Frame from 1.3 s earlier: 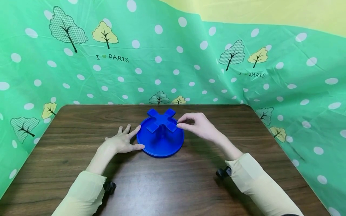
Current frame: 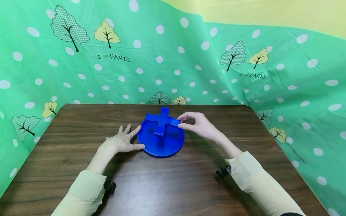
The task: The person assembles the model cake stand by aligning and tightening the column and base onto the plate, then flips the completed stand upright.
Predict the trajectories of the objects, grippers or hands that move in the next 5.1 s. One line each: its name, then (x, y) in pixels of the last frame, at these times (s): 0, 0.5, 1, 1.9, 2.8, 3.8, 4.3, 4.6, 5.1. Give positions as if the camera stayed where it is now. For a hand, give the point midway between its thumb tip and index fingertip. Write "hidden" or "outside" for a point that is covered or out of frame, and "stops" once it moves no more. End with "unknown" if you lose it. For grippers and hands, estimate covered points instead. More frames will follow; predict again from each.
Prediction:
right hand: (183, 124) (183, 116) (179, 116) (181, 121) (175, 114) (176, 113) (184, 116) (188, 121) (187, 128)

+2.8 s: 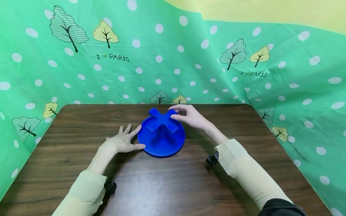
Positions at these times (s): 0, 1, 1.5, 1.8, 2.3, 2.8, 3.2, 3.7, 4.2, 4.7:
right hand: (175, 113) (176, 113) (184, 116) (188, 121) (188, 127) (187, 134) (189, 134) (188, 132) (189, 126) unknown

